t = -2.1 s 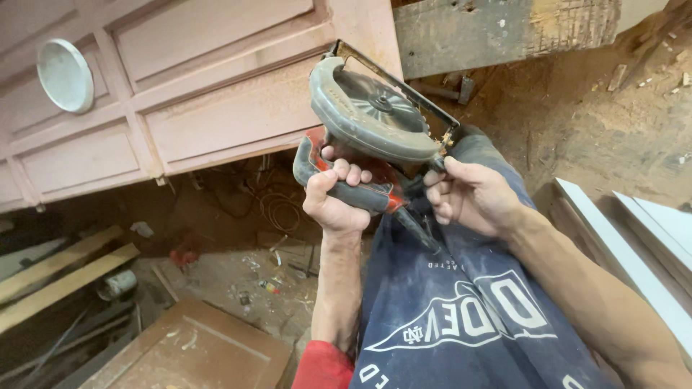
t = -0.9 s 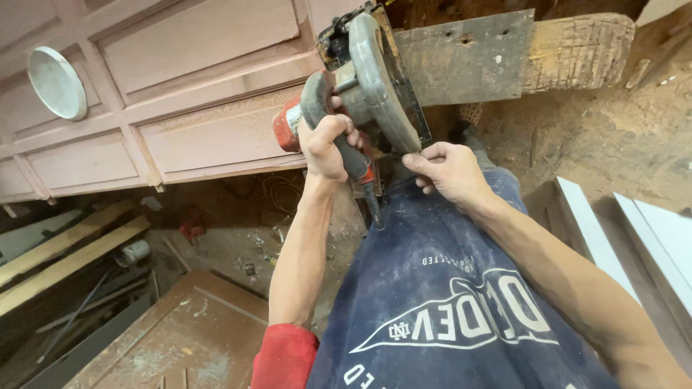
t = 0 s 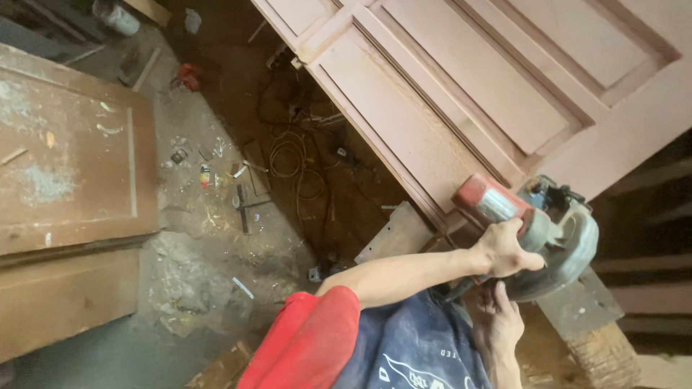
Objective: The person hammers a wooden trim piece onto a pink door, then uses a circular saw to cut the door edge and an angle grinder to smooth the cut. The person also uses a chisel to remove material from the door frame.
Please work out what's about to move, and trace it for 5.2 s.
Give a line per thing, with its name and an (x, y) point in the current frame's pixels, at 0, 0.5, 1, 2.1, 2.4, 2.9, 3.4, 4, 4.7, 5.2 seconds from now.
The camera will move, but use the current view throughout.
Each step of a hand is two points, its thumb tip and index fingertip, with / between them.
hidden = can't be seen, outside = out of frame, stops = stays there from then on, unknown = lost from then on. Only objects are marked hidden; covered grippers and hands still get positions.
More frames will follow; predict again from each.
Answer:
red and grey circular saw: (535, 232) (543, 230) (544, 233) (610, 300) (604, 352) (494, 349) (472, 334) (472, 334) (469, 326) (470, 324)
left hand: (540, 261)/(521, 236) (559, 258)/(533, 234) (568, 250)/(545, 232) (581, 259)/(576, 263) (443, 256)/(441, 253) (428, 285)/(432, 274) (416, 285)/(415, 262) (421, 283)/(421, 266) (415, 279)/(413, 262) (415, 280)/(414, 261)
right hand: (503, 285)/(498, 283) (504, 291)/(528, 311) (521, 304)/(525, 310) (562, 271)/(583, 259) (569, 387)/(584, 349) outside/(498, 373) outside/(489, 369) outside/(482, 367) outside/(483, 360) outside/(483, 358)

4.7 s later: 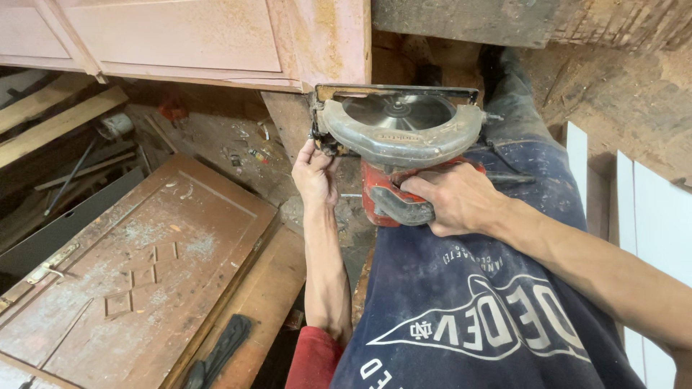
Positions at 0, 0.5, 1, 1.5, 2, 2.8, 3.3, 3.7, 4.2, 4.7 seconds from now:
red and grey circular saw: (400, 149) (399, 147) (391, 144) (395, 148) (399, 149) (397, 148) (393, 146) (388, 146) (402, 182) (320, 253)
left hand: (327, 153)/(318, 137) (326, 154)/(316, 136) (320, 155)/(310, 138) (322, 157)/(312, 139) (324, 156)/(313, 138) (322, 156)/(312, 139) (319, 156)/(310, 137) (317, 156)/(308, 139) (327, 191)/(326, 174) (318, 229)/(318, 221)
right hand: (440, 219)/(409, 185) (438, 217)/(408, 184) (433, 214)/(404, 182) (436, 218)/(404, 188) (439, 220)/(406, 188) (437, 217)/(408, 186) (434, 212)/(406, 183) (432, 213)/(402, 184) (438, 269)/(391, 232) (362, 294)/(333, 277)

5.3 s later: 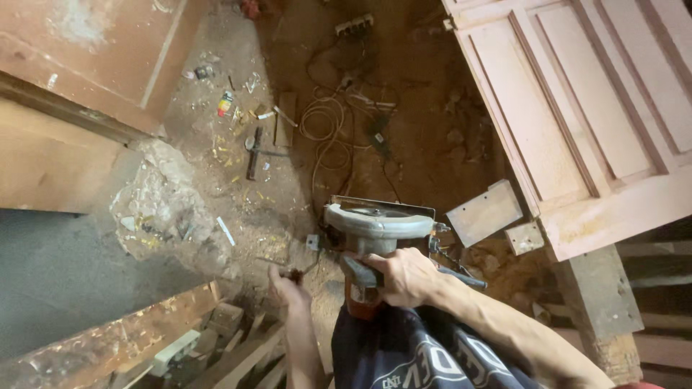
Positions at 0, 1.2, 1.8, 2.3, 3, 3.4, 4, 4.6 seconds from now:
red and grey circular saw: (376, 243) (391, 85) (330, 6) outside outside outside outside outside
left hand: (273, 264)/(282, 269) (242, 179)/(249, 183) (190, 32)/(196, 44) outside outside outside outside outside
right hand: (382, 291)/(362, 255) (366, 77)/(373, 69) outside outside outside outside outside outside

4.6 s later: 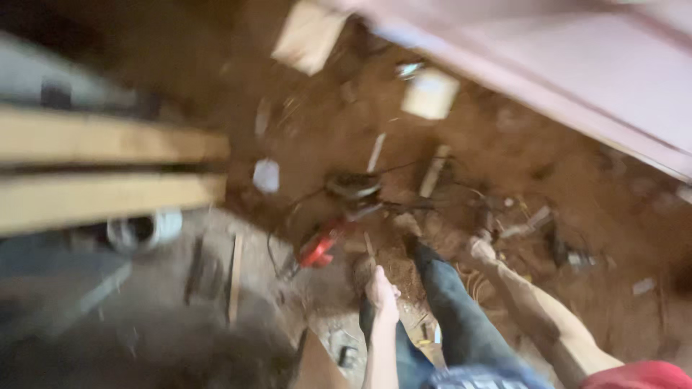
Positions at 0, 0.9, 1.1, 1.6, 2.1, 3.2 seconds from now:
angle grinder with yellow sanding pad: (484, 206) (484, 206) (484, 206) (484, 206) (484, 206) (506, 318)
left hand: (377, 260)/(386, 271) (397, 324)/(375, 330) (446, 324)/(423, 326) (468, 357)/(458, 355) (507, 290)/(495, 295) (524, 332)/(544, 306)
right hand: (454, 236)/(459, 237) outside outside outside (510, 277)/(511, 277) (536, 336)/(523, 324)

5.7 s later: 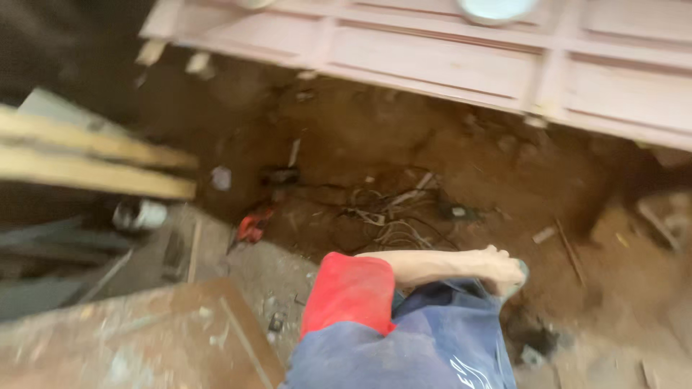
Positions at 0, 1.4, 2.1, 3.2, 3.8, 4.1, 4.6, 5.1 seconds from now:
left hand: (500, 294)/(517, 288) outside outside outside outside outside outside outside

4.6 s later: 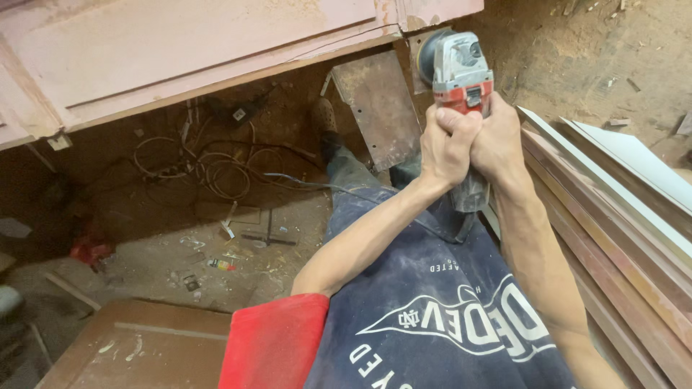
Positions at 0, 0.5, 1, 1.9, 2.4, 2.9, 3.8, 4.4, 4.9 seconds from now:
angle grinder with yellow sanding pad: (463, 103) (494, 129) (464, 103) (445, 95) (421, 99) (480, 140) (530, 113) (521, 82) (392, 114)
left hand: (472, 118)/(455, 107) (512, 152)/(488, 132) (475, 122)/(454, 104) (404, 165)/(422, 74) (371, 164)/(394, 77) (434, 199)/(448, 123) (510, 127)/(464, 119) (505, 161)/(473, 92) (406, 174)/(370, 132)
right hand: (443, 115)/(457, 102) (477, 144)/(489, 125) (446, 118)/(461, 100) (457, 107)/(442, 80) (430, 106)/(404, 83) (474, 145)/(471, 123) (564, 83)/(508, 99) (572, 61)/(521, 48) (438, 42)/(432, 36)

